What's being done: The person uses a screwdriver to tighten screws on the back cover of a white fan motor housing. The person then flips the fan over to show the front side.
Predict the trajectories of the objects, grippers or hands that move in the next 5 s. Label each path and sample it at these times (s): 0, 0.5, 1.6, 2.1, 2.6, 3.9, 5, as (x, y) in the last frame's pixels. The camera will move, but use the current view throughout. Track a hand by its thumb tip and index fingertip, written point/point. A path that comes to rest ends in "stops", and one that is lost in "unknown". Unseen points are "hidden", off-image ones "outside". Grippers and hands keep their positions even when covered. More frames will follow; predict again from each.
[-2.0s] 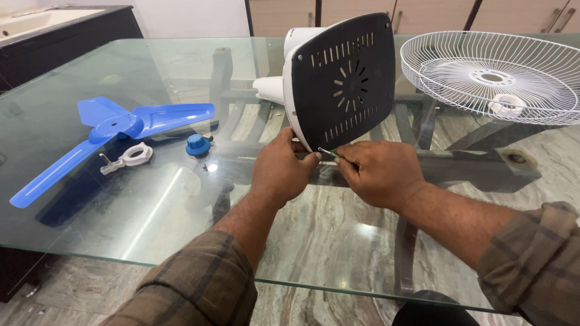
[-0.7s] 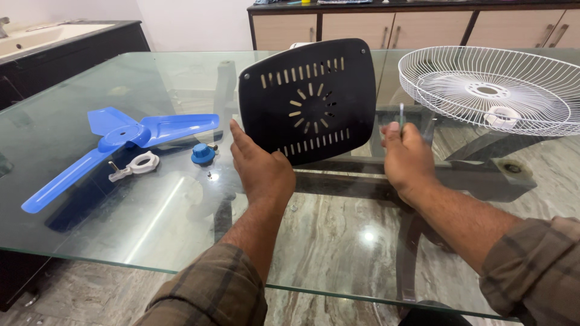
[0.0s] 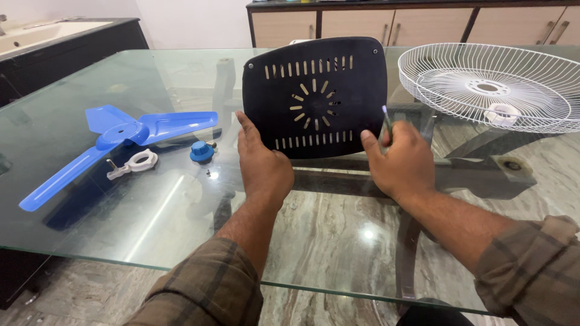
small green screwdriver: (389, 125) (349, 157) (343, 160) (407, 131) (408, 127) (403, 128) (407, 144)
small metal screw: (208, 173) hidden (328, 154) (352, 146) (372, 139) hidden (371, 140)
left hand: (271, 155)/(233, 113) (239, 155)/(228, 144) (329, 154)/(333, 162) (277, 131)/(226, 112) (274, 146)/(248, 129) (273, 149)/(252, 129) (284, 146)/(245, 131)
right hand: (362, 133)/(386, 147) (339, 165)/(365, 175) (337, 160)/(334, 152) (378, 130)/(384, 127) (375, 145)/(379, 143) (374, 143)/(383, 140) (401, 134)/(401, 128)

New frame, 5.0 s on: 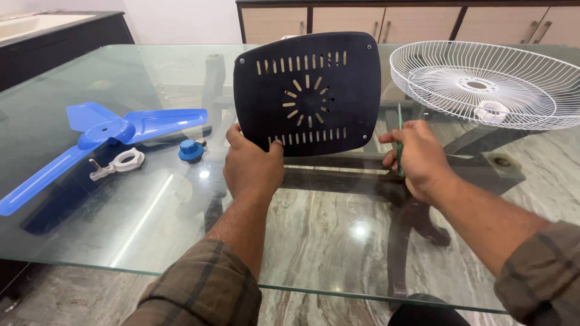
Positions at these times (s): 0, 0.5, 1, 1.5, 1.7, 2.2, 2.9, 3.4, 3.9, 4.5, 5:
white fan stand with black base cover: (306, 94) (320, 96) (305, 94) (314, 96) (316, 98) (316, 97) (319, 97) (317, 97) (321, 98) (320, 101) (331, 102)
small metal screw: (364, 137) (376, 132) (362, 124) (372, 126) (373, 127) (374, 127) (375, 127) (375, 127) (377, 128) (377, 131) (383, 135)
left hand: (277, 143)/(236, 127) (296, 141)/(269, 142) (299, 139)/(261, 132) (303, 147)/(273, 133) (304, 148)/(274, 133) (299, 148)/(279, 129) (301, 149)/(281, 131) (302, 149)/(280, 131) (300, 151)/(285, 130) (301, 153)/(284, 134) (305, 162)/(292, 134)
right hand: (393, 131)/(393, 125) (396, 151)/(399, 141) (394, 140)/(397, 133) (395, 138)/(394, 131) (396, 141)/(394, 134) (393, 138)/(393, 136) (391, 138)/(390, 137) (397, 139)/(392, 134) (393, 139)/(392, 135) (399, 138)/(392, 135) (402, 153)/(397, 140)

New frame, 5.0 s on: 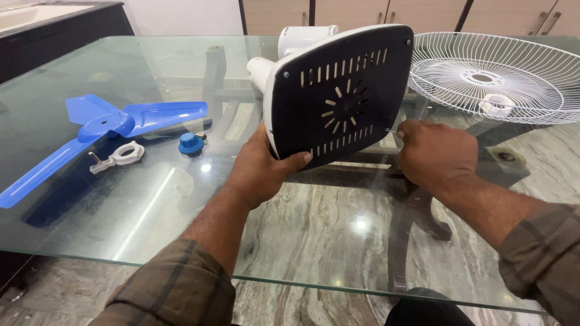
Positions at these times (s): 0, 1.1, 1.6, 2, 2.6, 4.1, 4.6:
white fan stand with black base cover: (336, 95) (327, 95) (326, 96) (329, 96) (335, 97) (350, 105) (382, 101)
small green screwdriver: (399, 134) (405, 130) (401, 130) (398, 131) (397, 133) (432, 117) (441, 116)
left hand: (309, 157)/(295, 129) (308, 153)/(291, 132) (305, 158)/(301, 146) (305, 162)/(302, 149) (307, 168)/(302, 152) (325, 166)/(306, 142) (397, 197)/(393, 157)
right hand: (408, 148)/(403, 135) (402, 133)/(406, 131) (398, 133)/(401, 132) (396, 133)/(399, 133) (398, 132)/(406, 141) (404, 127)/(422, 116) (393, 144)/(452, 86)

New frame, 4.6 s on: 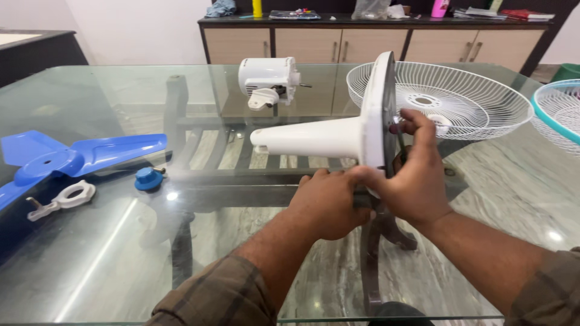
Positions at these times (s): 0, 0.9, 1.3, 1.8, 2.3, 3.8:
white fan stand with black base cover: (349, 129) (351, 116) (352, 114) (350, 112) (357, 114) (359, 114)
small green screwdriver: (401, 143) (421, 140) (467, 119) (449, 112) (407, 140) (397, 155)
left hand: (369, 218)/(363, 180) (280, 166)/(257, 146) (282, 165)/(258, 145) (282, 166)/(256, 146) (277, 172)/(256, 152) (266, 108)/(242, 115)
right hand: (361, 170)/(408, 115) (401, 148)/(423, 115) (465, 129)/(469, 126) (442, 111)/(446, 104) (380, 144)/(404, 130) (374, 150)/(408, 142)

